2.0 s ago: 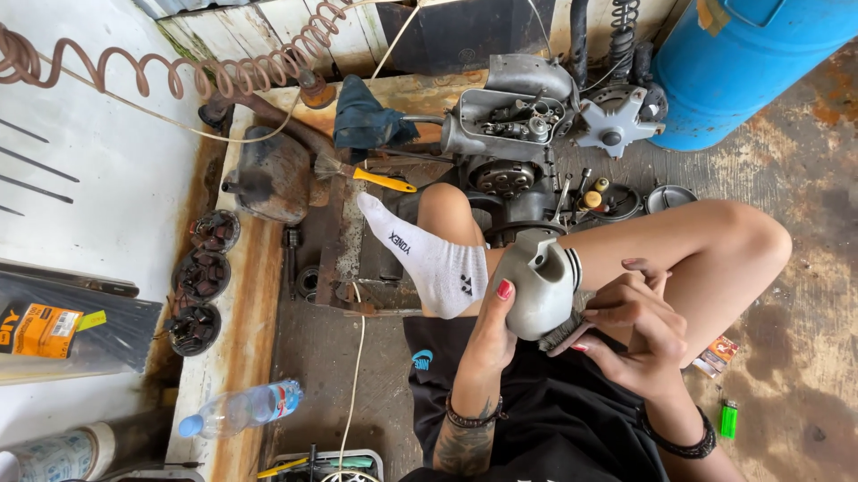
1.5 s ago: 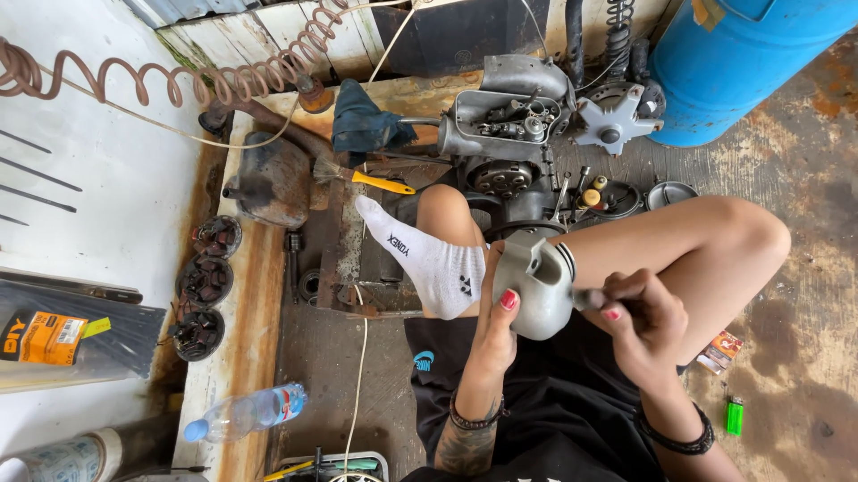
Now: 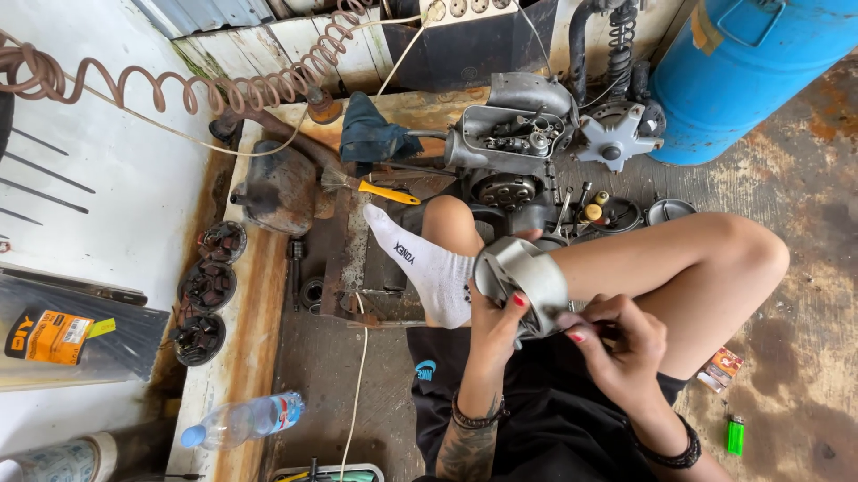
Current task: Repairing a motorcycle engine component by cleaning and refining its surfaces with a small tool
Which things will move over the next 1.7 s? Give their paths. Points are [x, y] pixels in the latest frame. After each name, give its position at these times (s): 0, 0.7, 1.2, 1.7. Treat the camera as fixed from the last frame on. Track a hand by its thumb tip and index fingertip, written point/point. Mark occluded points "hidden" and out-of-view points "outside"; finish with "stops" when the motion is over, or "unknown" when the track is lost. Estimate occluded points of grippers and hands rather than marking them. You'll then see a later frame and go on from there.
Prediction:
gray metal gear selector housing: [520, 285] [502, 292] [533, 287] [521, 275]
small pink-handled brush: [579, 323] [559, 319] [591, 321] [674, 258]
left hand: [523, 296]/[501, 255] [435, 286]/[499, 246] [514, 290]/[509, 239] [472, 252]/[518, 225]
right hand: [566, 326]/[587, 327] [546, 325]/[571, 329] [555, 344]/[570, 281] [652, 246]/[633, 233]

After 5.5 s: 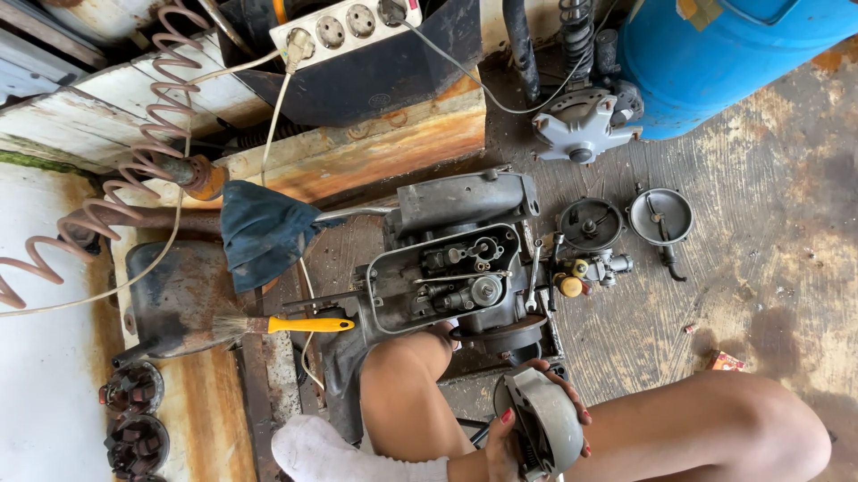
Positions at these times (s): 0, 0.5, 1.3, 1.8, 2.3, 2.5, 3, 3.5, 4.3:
gray metal gear selector housing: [540, 422] [533, 417] [537, 422] [511, 433] outside outside outside outside outside
small pink-handled brush: hidden hidden [631, 232] [602, 429] outside outside outside outside outside
left hand: [510, 409]/[545, 363] [502, 408]/[537, 363] [488, 385]/[544, 361] [457, 405]/[508, 373] outside/[502, 473] outside/[500, 473] outside/[451, 468] outside outside

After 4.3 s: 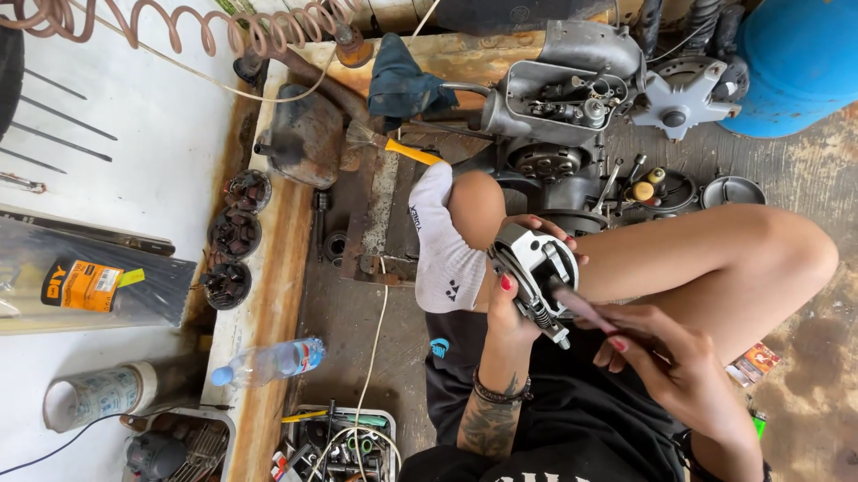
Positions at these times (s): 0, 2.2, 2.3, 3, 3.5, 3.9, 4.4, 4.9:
gray metal gear selector housing: [535, 273] [594, 295] [601, 297] [603, 288] [596, 245] [521, 251] [536, 270] [546, 259]
small pink-handled brush: [593, 315] [645, 255] [649, 259] [656, 245] [660, 231] [662, 262] [614, 260] [567, 227]
right hand: [618, 346]/[609, 319] [599, 328]/[605, 288] [599, 326]/[610, 288] [600, 318]/[604, 265] [568, 281]/[605, 228] [590, 310]/[632, 301] [553, 281]/[581, 232] [555, 263]/[570, 246]

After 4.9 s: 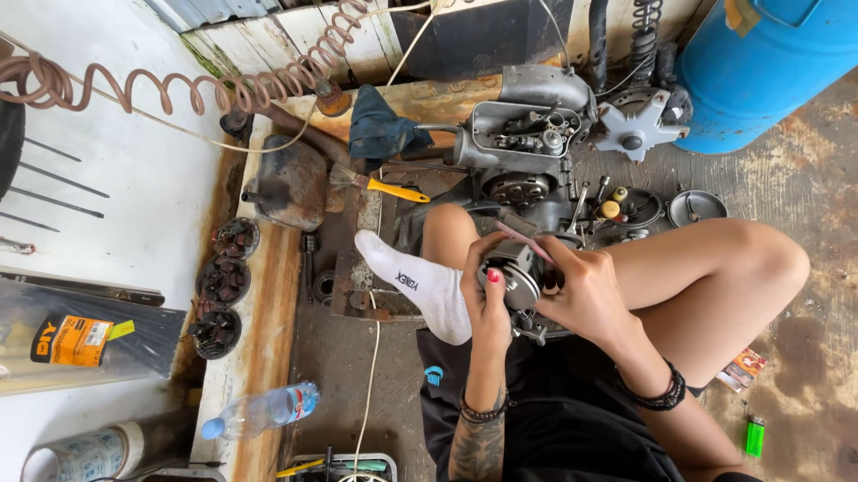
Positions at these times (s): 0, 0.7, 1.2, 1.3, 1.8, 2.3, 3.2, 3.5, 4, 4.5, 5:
gray metal gear selector housing: [516, 276] [506, 279] [527, 294] [548, 296] [500, 294] [497, 294] [496, 327] [481, 324] [480, 314] [475, 297] [462, 279]
small pink-handled brush: [534, 245] [552, 254] [580, 326] [597, 324] [578, 305] [546, 302] [564, 336] [532, 335] [545, 322] [550, 314] [525, 306]
left hand: [490, 265]/[507, 234] [520, 274]/[483, 227] [565, 320]/[539, 259] [591, 319]/[560, 263] [490, 299]/[500, 254] [483, 311]/[493, 260] [475, 364]/[503, 293] [438, 346]/[494, 291] [458, 331]/[492, 280] [449, 318]/[489, 269] [420, 267]/[457, 245]
right hand: [527, 279]/[537, 263] [529, 299]/[544, 279] [572, 329]/[561, 348] [583, 331]/[562, 307] [593, 313]/[586, 331] [562, 309]/[552, 323] [587, 359]/[568, 336] [576, 370]/[540, 331] [571, 330]/[537, 316] [573, 304]/[543, 312] [564, 336]/[549, 315]

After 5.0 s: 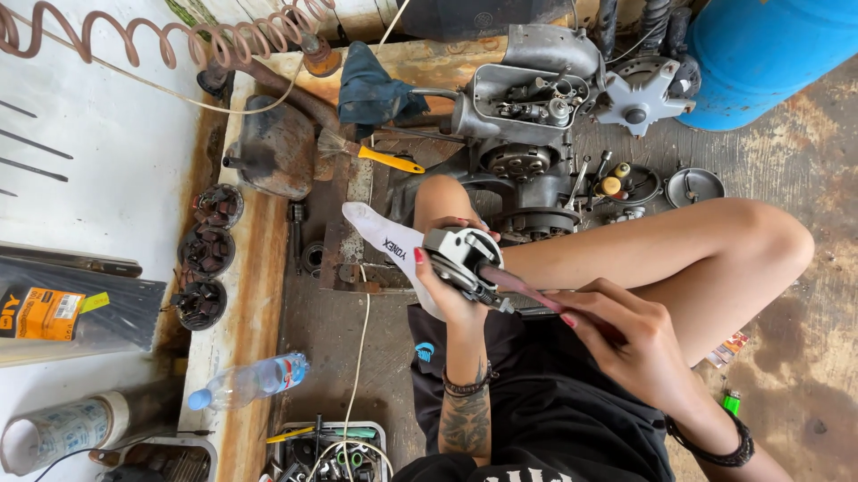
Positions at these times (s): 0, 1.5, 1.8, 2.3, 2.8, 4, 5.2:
gray metal gear selector housing: [465, 262] [479, 281] [459, 309] [485, 313] [512, 301] [521, 287] [492, 239]
small pink-handled brush: [531, 292] [558, 307] [633, 316] [554, 322] [567, 319] [564, 302] [629, 292]
left hand: [421, 249]/[461, 225] [430, 294]/[474, 250] [390, 325]/[445, 274] [439, 326]/[492, 280] [470, 309]/[518, 270] [478, 250]/[531, 248] [450, 230]/[473, 197]
right hand: [571, 325]/[557, 302] [591, 330]/[588, 317] [678, 338]/[673, 320] [593, 344]/[584, 330] [600, 339]/[595, 326] [583, 324]/[570, 302] [628, 306]/[628, 294]

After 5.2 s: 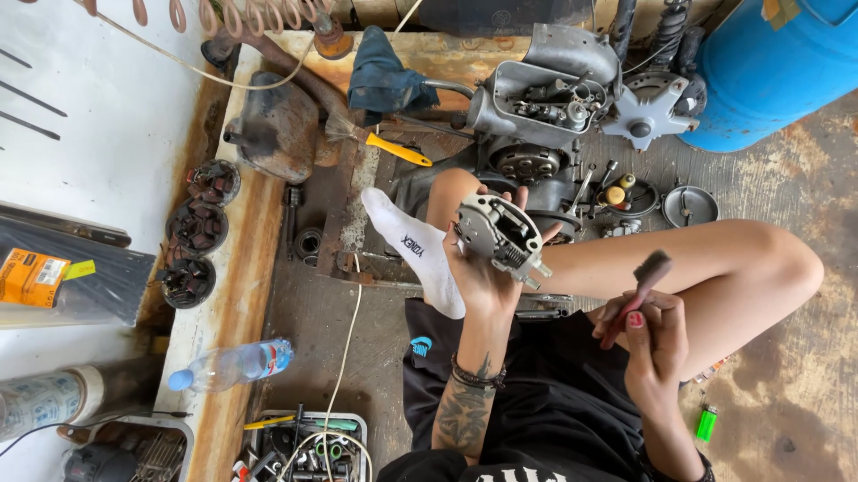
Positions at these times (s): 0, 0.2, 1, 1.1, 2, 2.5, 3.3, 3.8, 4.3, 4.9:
gray metal gear selector housing: [500, 238] [496, 249] [537, 284] [537, 290] [526, 290] [519, 294] [525, 281] [527, 277] [529, 281] [532, 291]
small pink-handled brush: [634, 300] [640, 297] [590, 299] [578, 312] [594, 302] [563, 328] [563, 320] [550, 323] [563, 318] [600, 288]
left hand: [458, 226]/[484, 194] [442, 232]/[469, 177] [494, 279]/[535, 238] [502, 284]/[534, 240] [484, 268]/[512, 250] [486, 280]/[513, 260] [487, 269]/[507, 248] [489, 256]/[515, 242] [490, 258]/[515, 239] [488, 253]/[520, 253]
right hand: [632, 314]/[633, 302] [646, 305]/[639, 300] [584, 302]/[614, 290] [572, 319]/[600, 308] [597, 307]/[613, 302] [561, 334]/[576, 331] [558, 330]/[575, 331] [550, 333]/[561, 323] [563, 328]/[576, 320] [611, 291]/[617, 287]

